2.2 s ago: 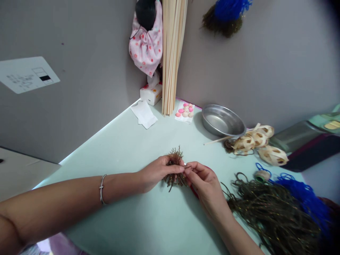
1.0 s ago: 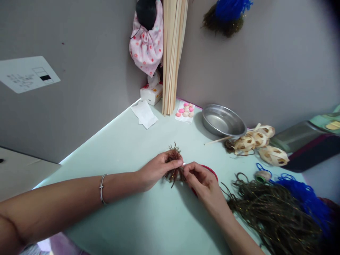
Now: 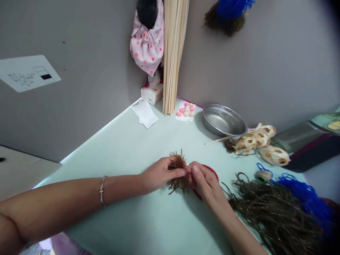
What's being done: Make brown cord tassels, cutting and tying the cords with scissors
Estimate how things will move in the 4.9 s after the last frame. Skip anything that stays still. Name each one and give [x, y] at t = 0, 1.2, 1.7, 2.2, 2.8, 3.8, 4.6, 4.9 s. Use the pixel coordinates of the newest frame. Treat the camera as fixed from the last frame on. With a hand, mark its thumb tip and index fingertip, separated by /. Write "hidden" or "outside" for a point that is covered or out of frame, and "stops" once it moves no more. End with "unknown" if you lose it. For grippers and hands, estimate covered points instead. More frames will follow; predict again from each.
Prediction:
brown cord tassel: [178, 172] [175, 164] [175, 165] [177, 169] [175, 166] [177, 167] stops
left hand: [191, 169]/[186, 169] [189, 163]/[184, 165] [187, 162]/[182, 163] [188, 166]/[185, 167] [186, 165]/[182, 166] [189, 166]/[184, 165] [190, 170]/[184, 168] [191, 169]/[185, 169]
right hand: [190, 165]/[191, 179] [186, 168]/[188, 164] [193, 164]/[192, 168] [188, 164]/[188, 173] [184, 168]/[184, 169] [189, 165]/[188, 165] [188, 165]/[189, 172] [187, 167]/[188, 166]

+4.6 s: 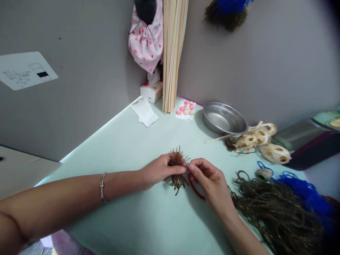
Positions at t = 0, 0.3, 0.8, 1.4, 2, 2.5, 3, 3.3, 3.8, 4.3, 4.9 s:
left hand: [190, 169]/[185, 166] [191, 168]/[185, 167] [189, 163]/[185, 166] [188, 162]/[184, 163] [189, 163]/[184, 164] [190, 164]/[185, 165] [188, 166]/[184, 164] [189, 168]/[185, 166] [188, 168]/[183, 166] [186, 160]/[182, 163] [187, 170]/[183, 165]
right hand: [188, 163]/[189, 170] [187, 165]/[188, 165] [188, 166]/[189, 165] [187, 167]/[189, 165] [191, 170]/[191, 172] [195, 160]/[191, 162] [190, 163]/[190, 170] [189, 164]/[190, 178] [185, 166]/[185, 170] [187, 165]/[188, 168] [186, 165]/[189, 178]

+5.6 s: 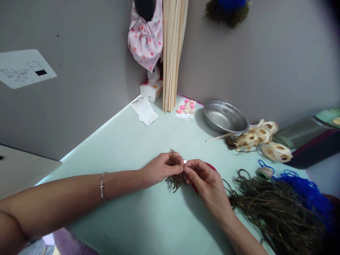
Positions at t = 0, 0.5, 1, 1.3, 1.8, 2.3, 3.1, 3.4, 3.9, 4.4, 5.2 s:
left hand: [187, 169]/[182, 168] [184, 162]/[182, 163] [185, 159]/[181, 160] [187, 163]/[183, 166] [188, 167]/[183, 166] [185, 160]/[182, 162] [187, 161]/[182, 162] [187, 162]/[183, 162] [188, 166]/[184, 166] [188, 165]/[183, 165] [187, 159]/[183, 160]
right hand: [185, 166]/[184, 169] [184, 167]/[184, 171] [186, 164]/[188, 170] [194, 160]/[191, 164] [186, 165]/[185, 167] [185, 166]/[185, 170] [186, 165]/[186, 167] [187, 164]/[188, 169] [186, 166]/[186, 168] [186, 165]/[187, 171] [184, 167]/[186, 171]

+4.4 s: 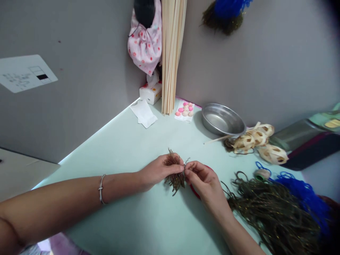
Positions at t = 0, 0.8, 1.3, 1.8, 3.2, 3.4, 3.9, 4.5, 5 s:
brown cord tassel: [175, 171] [175, 167] [175, 168] [175, 169] [175, 167] [172, 162] [174, 169] [173, 168] [173, 164]
left hand: [187, 167]/[182, 167] [186, 161]/[182, 162] [186, 168]/[182, 165] [188, 172]/[184, 165] [188, 167]/[182, 166] [185, 162]/[180, 161] [189, 166]/[182, 167] [184, 166]/[181, 167] [187, 159]/[182, 162]
right hand: [185, 167]/[186, 173] [183, 169]/[185, 173] [195, 161]/[193, 161] [186, 166]/[186, 171] [188, 164]/[188, 170] [191, 162]/[188, 166] [187, 164]/[186, 174] [184, 168]/[185, 171] [183, 169]/[184, 173]

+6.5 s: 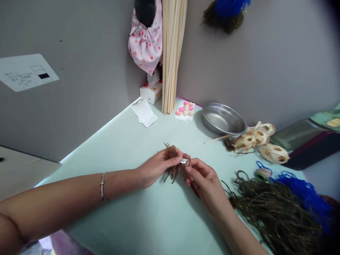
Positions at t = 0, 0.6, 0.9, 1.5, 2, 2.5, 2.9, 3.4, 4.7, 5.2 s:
brown cord tassel: [172, 161] [172, 160] [173, 159] [175, 163] [176, 171] [174, 167] [171, 160] [174, 168] stops
left hand: [186, 158]/[181, 162] [184, 155]/[182, 159] [185, 155]/[182, 159] [187, 163]/[185, 156] [191, 173]/[188, 173] [189, 166]/[183, 166] [185, 158]/[182, 160] [188, 166]/[183, 167] [189, 164]/[183, 165] [189, 169]/[184, 168]
right hand: [186, 166]/[186, 171] [182, 168]/[184, 172] [185, 164]/[186, 169] [197, 158]/[196, 157] [193, 161]/[192, 160] [188, 165]/[188, 172] [181, 171]/[183, 173] [186, 164]/[187, 172] [189, 163]/[189, 167] [186, 165]/[186, 171]

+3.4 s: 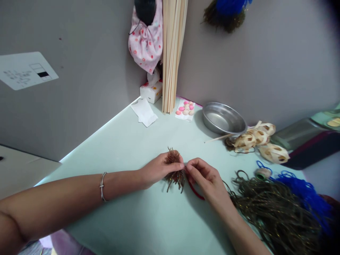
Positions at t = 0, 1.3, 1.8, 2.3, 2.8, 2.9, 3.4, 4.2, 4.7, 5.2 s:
brown cord tassel: [174, 167] [174, 165] [174, 167] [175, 169] [174, 164] [173, 163] [173, 159] [174, 163] stops
left hand: [188, 165]/[183, 166] [189, 164]/[183, 165] [189, 168]/[184, 167] [192, 172]/[184, 171] [188, 163]/[183, 163] [186, 161]/[184, 161] [185, 153]/[184, 158] [188, 163]/[183, 163] [188, 165]/[182, 162] [187, 162]/[184, 165]
right hand: [186, 163]/[187, 171] [189, 163]/[189, 166] [186, 164]/[186, 170] [187, 164]/[187, 169] [187, 165]/[187, 169] [187, 164]/[187, 168] [190, 162]/[190, 166] [187, 163]/[188, 170] [195, 158]/[191, 166] [187, 164]/[187, 170]

